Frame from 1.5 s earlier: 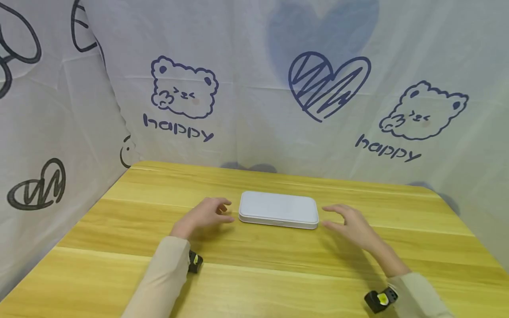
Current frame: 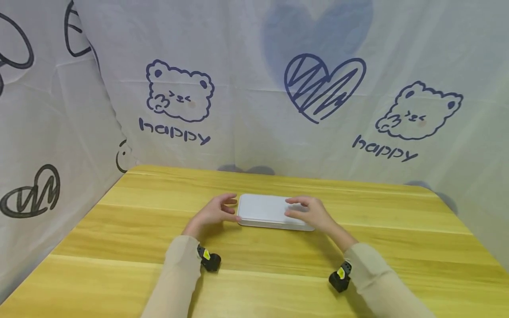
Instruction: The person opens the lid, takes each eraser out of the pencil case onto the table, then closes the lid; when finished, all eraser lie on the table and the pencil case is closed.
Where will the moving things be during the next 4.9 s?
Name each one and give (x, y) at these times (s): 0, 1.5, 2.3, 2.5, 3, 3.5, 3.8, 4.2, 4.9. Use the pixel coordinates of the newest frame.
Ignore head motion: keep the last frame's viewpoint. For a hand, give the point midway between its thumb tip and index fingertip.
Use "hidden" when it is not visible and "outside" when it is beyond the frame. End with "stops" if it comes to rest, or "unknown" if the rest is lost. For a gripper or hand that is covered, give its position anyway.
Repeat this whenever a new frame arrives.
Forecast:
white pencil case lid: (276, 208) (276, 209) (278, 209) (277, 209) (278, 209) (278, 208) (278, 208) (277, 205) (277, 197)
right hand: (283, 205) (273, 219) (273, 218) (273, 218) (274, 217) (274, 217) (274, 217) (275, 216) (279, 204)

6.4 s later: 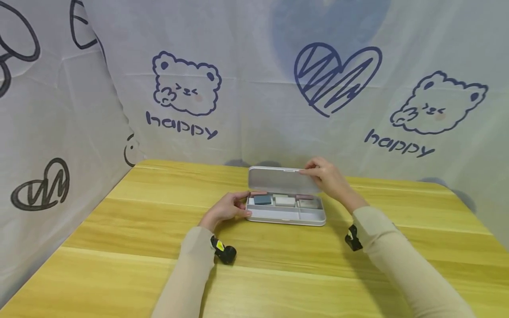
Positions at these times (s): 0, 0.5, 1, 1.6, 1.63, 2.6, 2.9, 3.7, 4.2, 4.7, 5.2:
right hand: (299, 172) (301, 168) (303, 166) (304, 168) (304, 168) (314, 191) (312, 200) (311, 203) (309, 204) (310, 204) (310, 200)

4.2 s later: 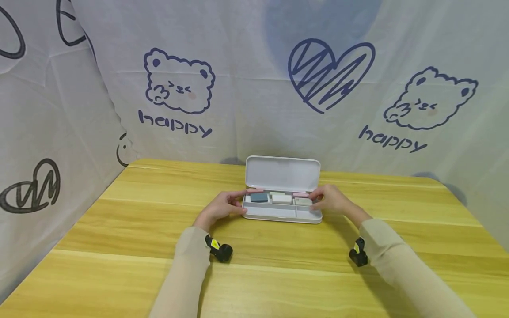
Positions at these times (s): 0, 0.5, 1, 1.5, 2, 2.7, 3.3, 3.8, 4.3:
grey eraser: (304, 201) (304, 201) (303, 199) (312, 193) (324, 193) (329, 198) stops
right hand: (305, 202) (305, 201) (306, 197) (313, 193) (325, 192) (330, 196) (326, 198) (327, 193) (317, 190)

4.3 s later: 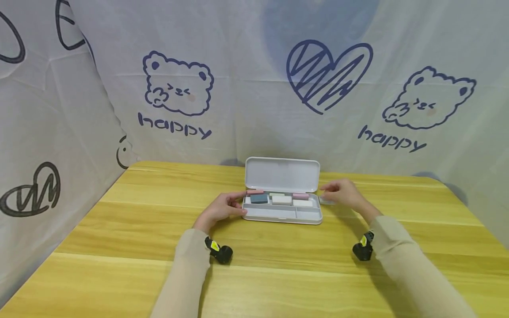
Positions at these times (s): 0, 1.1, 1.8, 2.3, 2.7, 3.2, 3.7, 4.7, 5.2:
pink eraser: (301, 196) (301, 196) (301, 196) (300, 196) (303, 195) (305, 194) (311, 195) (338, 192) (346, 195)
right hand: (317, 191) (301, 194) (302, 196) (302, 195) (303, 191) (306, 191) (312, 191) (336, 191) (345, 193)

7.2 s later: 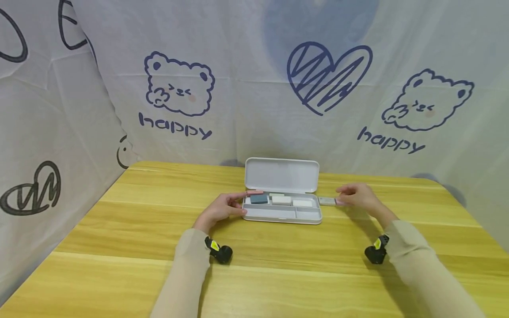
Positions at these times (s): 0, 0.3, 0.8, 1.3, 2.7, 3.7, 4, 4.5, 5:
white eraser: (302, 203) (302, 203) (302, 203) (302, 203) (302, 203) (308, 194) (310, 193) (320, 196) (336, 198)
right hand: (332, 193) (322, 193) (307, 198) (303, 201) (302, 202) (308, 190) (310, 192) (320, 194) (335, 196)

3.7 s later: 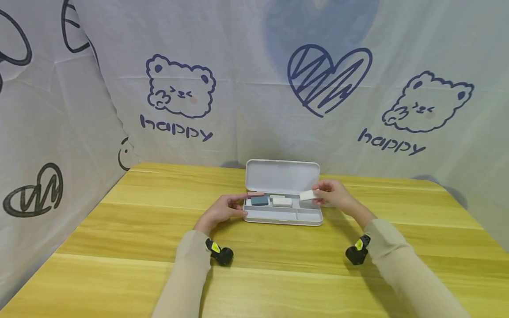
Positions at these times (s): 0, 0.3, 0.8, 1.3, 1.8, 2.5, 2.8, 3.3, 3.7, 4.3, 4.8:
white eraser: (309, 195) (311, 194) (321, 197) (336, 200) (349, 201) (364, 199) (366, 201) (364, 202) stops
right hand: (309, 191) (311, 193) (320, 195) (335, 197) (349, 197) (365, 195) (365, 196) (360, 198) (364, 201) (363, 202) (362, 197)

